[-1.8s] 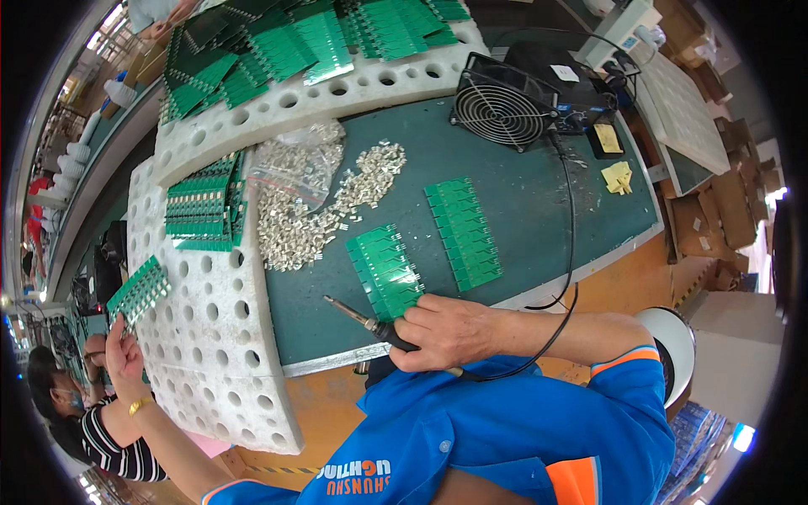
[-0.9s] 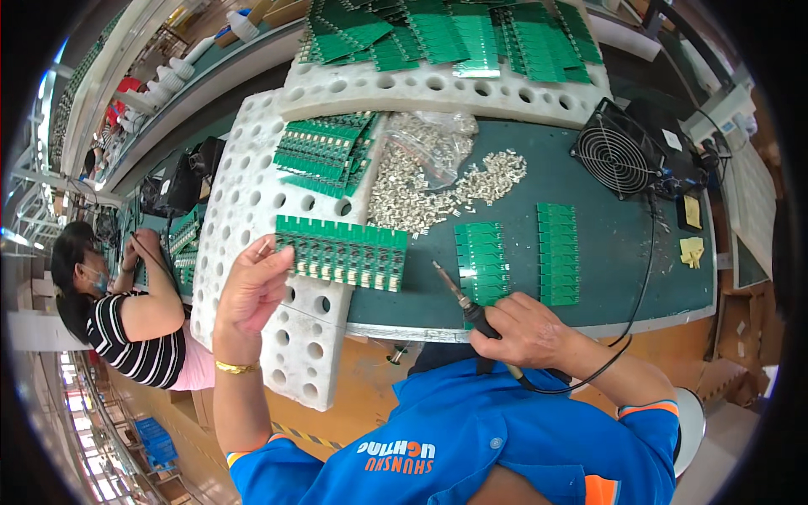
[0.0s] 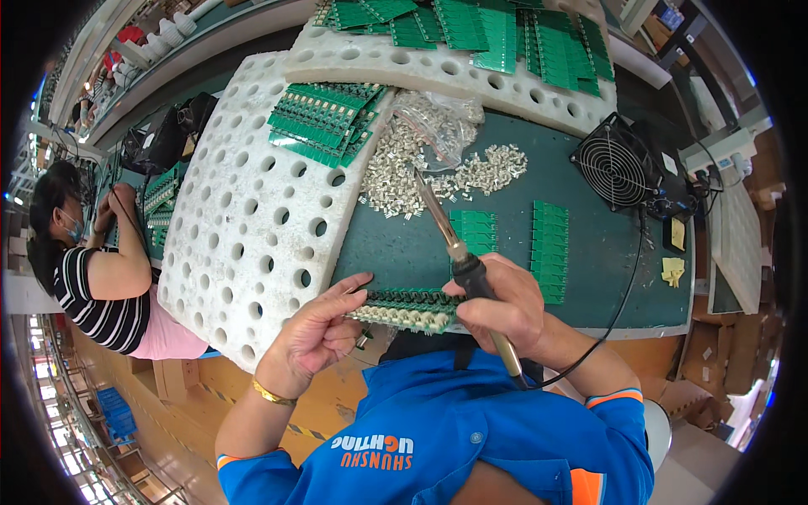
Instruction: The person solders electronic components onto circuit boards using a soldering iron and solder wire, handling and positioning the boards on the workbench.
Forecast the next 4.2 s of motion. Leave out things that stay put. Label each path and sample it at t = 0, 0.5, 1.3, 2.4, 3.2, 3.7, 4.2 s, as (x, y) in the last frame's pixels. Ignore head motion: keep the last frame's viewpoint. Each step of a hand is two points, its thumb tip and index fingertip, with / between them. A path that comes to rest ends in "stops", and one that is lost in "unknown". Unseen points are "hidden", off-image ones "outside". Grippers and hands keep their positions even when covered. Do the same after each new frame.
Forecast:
green circuit board panel with connectors: (407, 308) (414, 275) (410, 276) (419, 270) stops
soldering iron: (470, 275) (461, 233) (462, 243) (474, 310) (481, 311) (496, 317) (511, 430)
left hand: (360, 291)/(373, 283) (381, 318)/(399, 332) (390, 320)/(401, 339) (393, 328)/(408, 330) (394, 330)/(405, 331) (393, 326)/(404, 332) (382, 328)/(397, 327)
right hand: (452, 318)/(453, 309) (440, 246)/(446, 230) (457, 278)/(449, 255) (456, 346)/(466, 329) (468, 348)/(473, 336) (477, 375)/(482, 347) (597, 495)/(589, 482)

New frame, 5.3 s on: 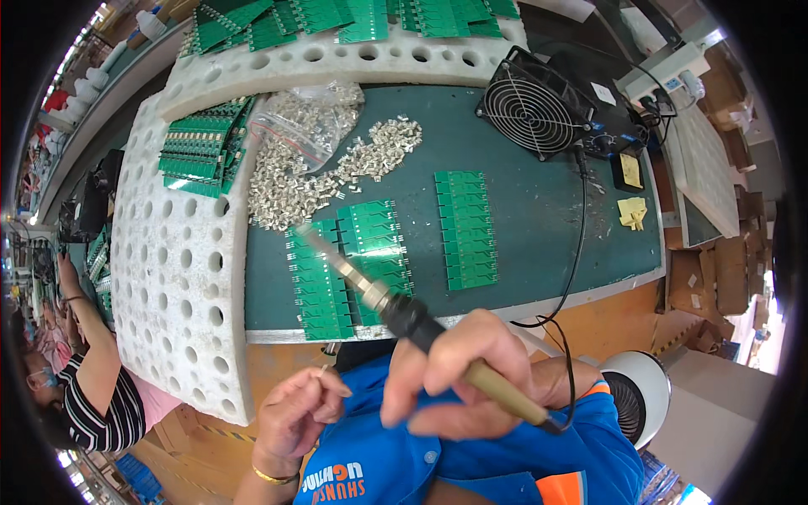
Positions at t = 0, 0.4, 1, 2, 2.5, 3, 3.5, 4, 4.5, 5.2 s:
soldering iron: (410, 322) (425, 298) (390, 278) (347, 285) (348, 279) (345, 273) (346, 271) (345, 272) stops
thin solder wire: hidden (396, 368) (337, 341) (253, 269) (269, 244) (274, 239) stops
left hand: (305, 378)/(345, 390) (398, 370)/(415, 392) (316, 347)/(321, 341) (231, 279)/(225, 278) (249, 252)/(245, 249) (256, 248)/(250, 245) (258, 247)/(254, 242) stops
right hand: (413, 425)/(419, 385) (403, 371)/(415, 347) (366, 336)/(374, 318) (372, 359)/(363, 286) (347, 300)/(345, 276) (345, 296)/(336, 276) (347, 293)/(338, 273) (345, 294)/(337, 275) (343, 295)/(336, 274) (339, 300)/(336, 275)

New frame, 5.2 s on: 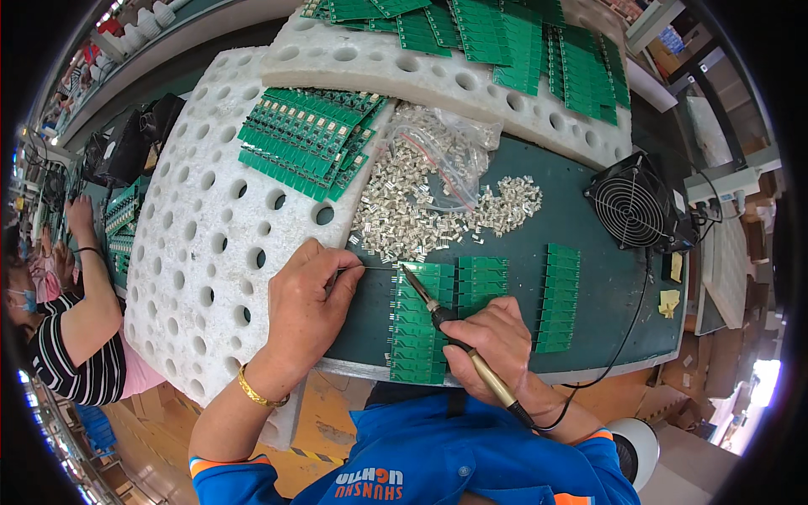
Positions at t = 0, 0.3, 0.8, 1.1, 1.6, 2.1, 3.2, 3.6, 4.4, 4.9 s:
soldering iron: (452, 326) (448, 334) stops
right hand: (444, 348)/(449, 325) (439, 353)/(442, 331) (431, 365)/(438, 339) (431, 366)/(439, 340) (431, 366)/(437, 340) (429, 367)/(436, 339) (443, 367)/(451, 341) (443, 364)/(449, 342) stops

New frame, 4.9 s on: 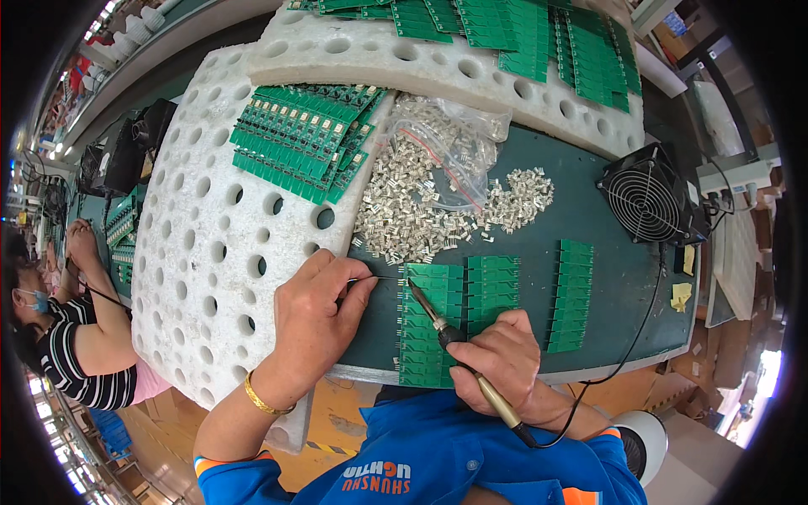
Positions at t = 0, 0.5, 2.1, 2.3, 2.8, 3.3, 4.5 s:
right hand: (451, 363)/(454, 346) (452, 364)/(453, 347) (442, 379)/(448, 355) (440, 380)/(446, 357) (445, 378)/(449, 359) (448, 370)/(450, 351) (458, 371)/(459, 356)

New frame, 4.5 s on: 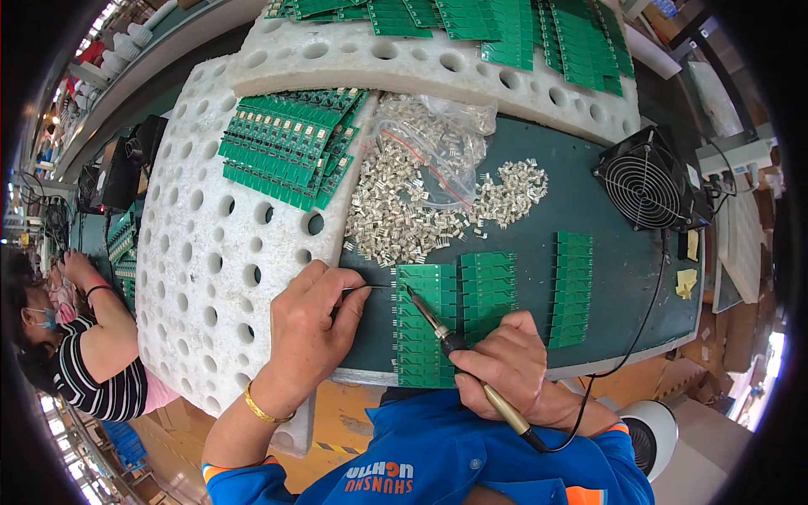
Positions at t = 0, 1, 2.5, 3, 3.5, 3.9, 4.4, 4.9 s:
soldering iron: (460, 352) (455, 356) (449, 362) (448, 362) (456, 365) stops
thin solder wire: (383, 287) (387, 294) hidden (391, 304) stops
left hand: (361, 292)/(355, 285) (372, 300)/(365, 299) unknown
right hand: (457, 370)/(456, 355) (452, 371)/(450, 358) (443, 386)/(446, 366) stops

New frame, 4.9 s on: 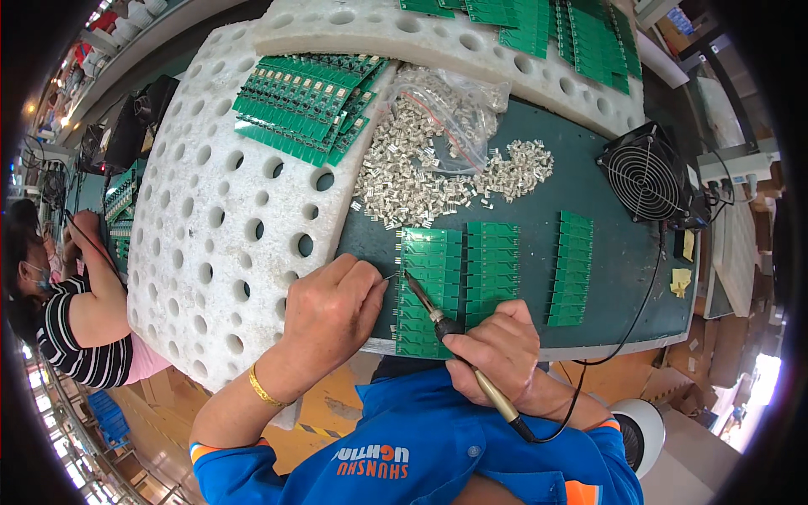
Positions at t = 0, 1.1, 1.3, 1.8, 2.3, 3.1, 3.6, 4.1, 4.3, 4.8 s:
thin solder wire: (393, 275) (395, 280) (395, 280) (394, 281) (394, 282) (383, 295) (386, 292) stops
left hand: (379, 286)/(370, 289) (380, 290)/(371, 292) (379, 289)/(370, 291) (378, 291)/(371, 292) (382, 288)/(375, 292) (364, 305)/(357, 306) (365, 305)/(364, 308) (373, 307)/(367, 308) stops
right hand: (446, 359)/(449, 340) (445, 367)/(449, 346) (445, 367)/(449, 345) (444, 368)/(447, 349) (444, 369)/(447, 349) (462, 373)/(460, 355) (460, 373)/(459, 354) (455, 372)/(454, 353) stops

